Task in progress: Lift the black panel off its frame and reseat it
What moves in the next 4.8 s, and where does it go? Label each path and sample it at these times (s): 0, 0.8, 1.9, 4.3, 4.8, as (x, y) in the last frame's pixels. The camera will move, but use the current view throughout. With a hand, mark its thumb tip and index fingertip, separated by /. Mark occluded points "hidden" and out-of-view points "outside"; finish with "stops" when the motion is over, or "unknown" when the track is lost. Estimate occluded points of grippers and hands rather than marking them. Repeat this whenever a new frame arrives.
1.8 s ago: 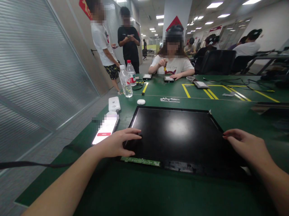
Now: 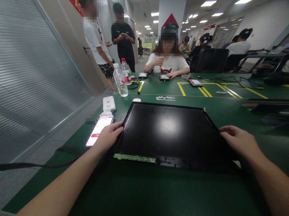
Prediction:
black flat panel: (170, 130) (170, 131) (169, 131) (264, 126) (257, 126)
left hand: (125, 127)/(129, 124) (127, 127)/(125, 119) (129, 125)/(130, 120) (135, 141)/(139, 129) (137, 146)/(142, 133)
right hand: (222, 132)/(220, 132) (220, 133)/(216, 131) (219, 133)/(215, 131) outside (276, 131)/(276, 128)

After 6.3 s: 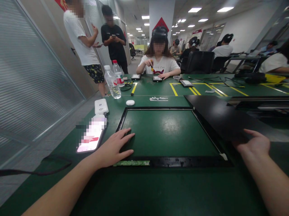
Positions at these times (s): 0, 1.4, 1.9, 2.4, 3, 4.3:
black flat panel: (230, 118) hidden (190, 128) (161, 133) (150, 126) (154, 126)
left hand: (132, 150)/(134, 134) (120, 126)/(126, 121) (106, 120)/(125, 118) (107, 123)/(115, 111) (105, 121)/(109, 111) (109, 124)/(113, 115)

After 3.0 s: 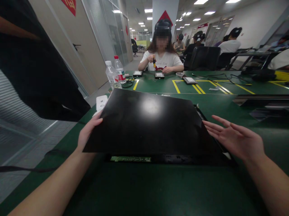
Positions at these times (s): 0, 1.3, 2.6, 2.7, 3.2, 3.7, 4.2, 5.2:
black flat panel: (151, 122) (155, 123) (164, 125) stops
left hand: (106, 117)/(110, 107) (110, 120)/(114, 111) (125, 128)/(124, 117) stops
right hand: (227, 120)/(211, 117) (220, 124)/(210, 119) (210, 129)/(205, 127) (209, 129)/(205, 127) (211, 129)/(207, 127) (215, 129)/(213, 127) (211, 132)/(208, 130) (215, 135)/(209, 131)

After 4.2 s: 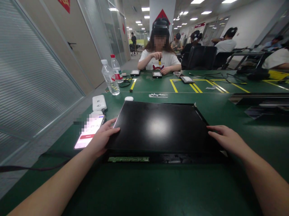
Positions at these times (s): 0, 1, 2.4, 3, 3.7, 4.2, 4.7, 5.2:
left hand: (122, 129)/(122, 118) (123, 129)/(121, 119) (123, 131)/(121, 124) (124, 133)/(123, 125) (123, 133)/(122, 124) (123, 133)/(122, 124) (125, 148)/(132, 133) (123, 152)/(133, 141)
right hand: (208, 131)/(205, 129) (212, 133)/(206, 129) (212, 133)/(206, 129) (212, 132)/(206, 129) (213, 133)/(206, 128) (213, 133)/(206, 129) (208, 130)/(203, 123) (204, 133)/(197, 128)

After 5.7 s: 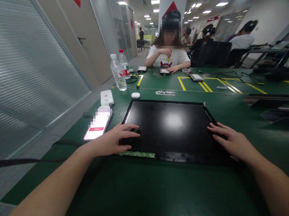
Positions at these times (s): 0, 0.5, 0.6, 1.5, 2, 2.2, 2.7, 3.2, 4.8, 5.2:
black flat panel: (170, 126) (170, 126) (170, 126) (170, 126) (170, 126) (171, 125) (171, 124) (170, 124) (169, 122) (174, 118)
left hand: (129, 146)/(140, 137) (125, 126)/(127, 121) (124, 126)/(127, 121) (123, 127)/(129, 122) (123, 126)/(126, 116) (123, 126)/(123, 119) (124, 123)/(129, 121) (126, 122)/(128, 114) (131, 123)/(129, 115) (129, 122)/(128, 111)
right hand: (212, 135)/(205, 129) (218, 131)/(213, 128) (218, 131)/(213, 128) (221, 133)/(213, 129) (221, 134)/(213, 128) (221, 132)/(217, 125) (219, 132)/(215, 128) (220, 131)/(216, 128) (217, 129)/(216, 123) (221, 126)/(222, 124)

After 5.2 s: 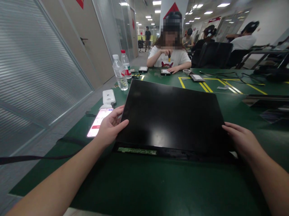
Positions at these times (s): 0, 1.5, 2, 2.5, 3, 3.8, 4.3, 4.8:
black flat panel: (174, 117) hidden (256, 117) (246, 119) (245, 118) (247, 115) (238, 109) hidden
left hand: (131, 121)/(130, 110) (139, 167)/(151, 138) (140, 160)/(149, 135) (139, 159)/(148, 135) (139, 160)/(149, 135) (141, 160)/(149, 135) (136, 127)/(141, 119) (122, 112)/(131, 113)

